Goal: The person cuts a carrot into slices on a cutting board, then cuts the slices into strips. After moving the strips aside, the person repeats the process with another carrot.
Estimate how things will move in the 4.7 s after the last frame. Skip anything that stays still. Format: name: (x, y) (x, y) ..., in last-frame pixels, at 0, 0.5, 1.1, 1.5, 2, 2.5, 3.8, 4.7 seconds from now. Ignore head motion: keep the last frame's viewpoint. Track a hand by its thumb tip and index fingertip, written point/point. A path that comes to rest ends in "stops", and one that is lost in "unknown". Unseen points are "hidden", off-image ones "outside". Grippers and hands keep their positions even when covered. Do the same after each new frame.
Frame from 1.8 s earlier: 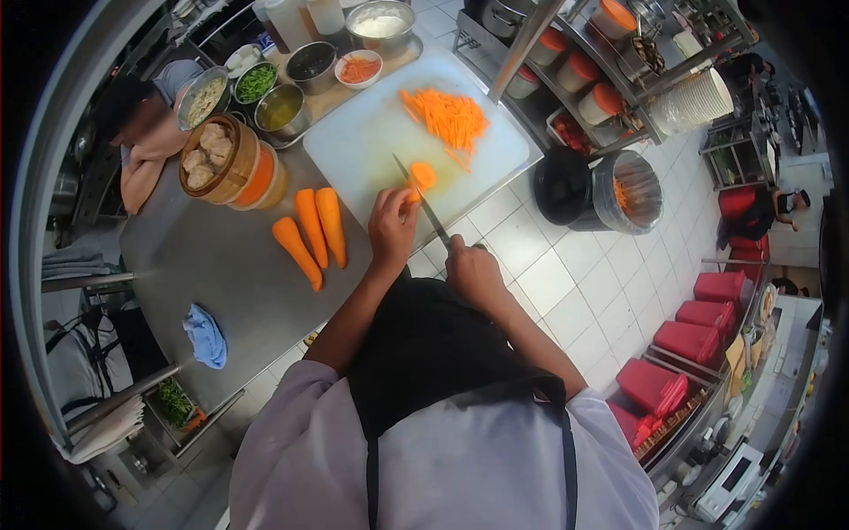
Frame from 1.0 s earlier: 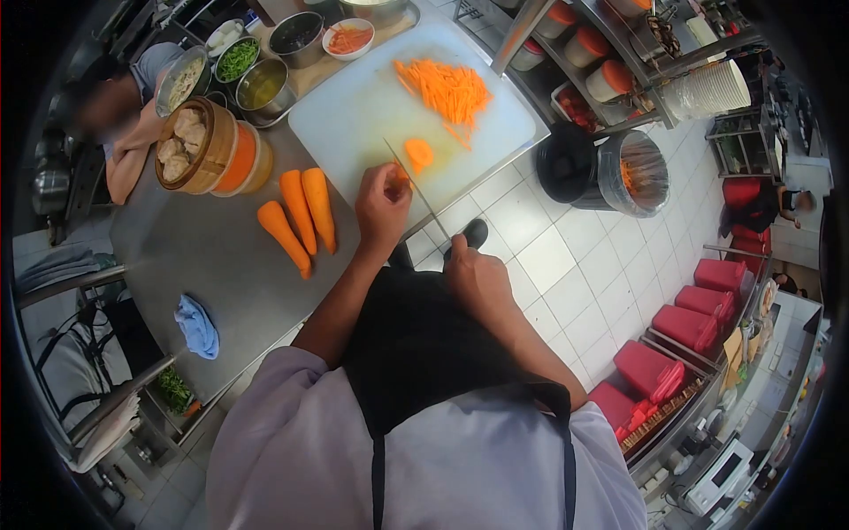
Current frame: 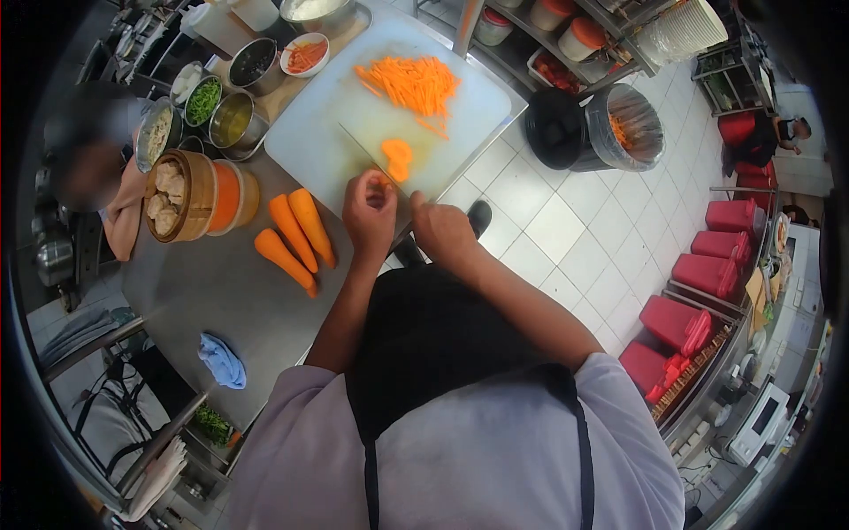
kitchen knife: (387, 174) (400, 189) (397, 187) (392, 184) (388, 173) (400, 191) (390, 177) (390, 182)
right hand: (424, 218)/(425, 213) (441, 240)/(445, 232) (441, 241)/(443, 233) (434, 233)/(434, 228) (428, 219)/(433, 210) (443, 243)/(446, 234) (432, 231)/(436, 220) (430, 232)/(433, 225)

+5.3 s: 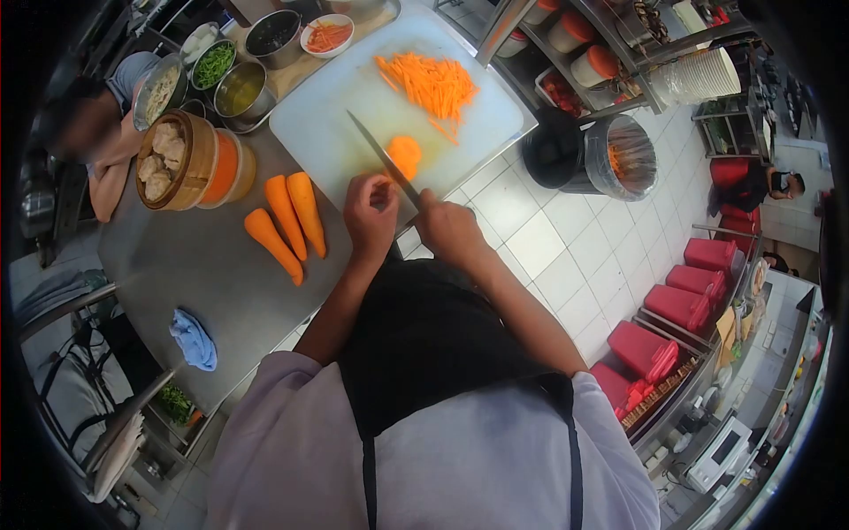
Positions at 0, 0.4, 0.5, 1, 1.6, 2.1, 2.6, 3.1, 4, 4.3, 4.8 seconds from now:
kitchen knife: (393, 168) (389, 173) (388, 173) (400, 177) (400, 188) (391, 180) (394, 171) (398, 187) (391, 178) (396, 179) (398, 188)
right hand: (425, 217)/(431, 210) (425, 222)/(429, 214) (426, 223)/(429, 214) (434, 235)/(439, 225) (435, 241)/(438, 234) (424, 233)/(428, 224) (430, 231)/(434, 221) (430, 239)/(436, 233) (422, 227)/(428, 220) (428, 232)/(434, 226) (430, 241)/(436, 234)

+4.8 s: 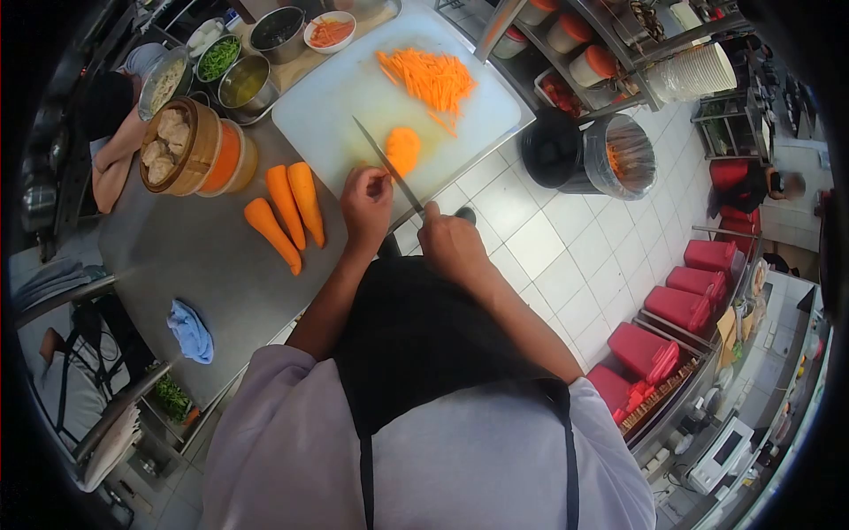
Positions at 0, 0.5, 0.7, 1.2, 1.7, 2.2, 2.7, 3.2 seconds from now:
kitchen knife: (397, 176) (388, 166) (386, 163) (391, 160) (395, 156) (395, 169) (381, 171) (447, 192)
short carrot piece: (381, 180) (380, 180) (382, 181) (386, 179) (386, 172) (359, 168) (780, 180) hidden
left hand: (387, 177)/(383, 174) (386, 177)/(383, 173) (389, 179)/(385, 174) (389, 183)/(384, 174) (385, 178)/(383, 166) (364, 168)/(356, 166) (775, 176)/(802, 166) (485, 140)/(493, 120)
right hand: (428, 229)/(434, 222) (417, 216)/(422, 209) (413, 211)/(419, 205) (420, 212)/(427, 207) (420, 211)/(429, 204) (427, 220)/(437, 212) (441, 224)/(450, 213) (475, 218)/(484, 209)

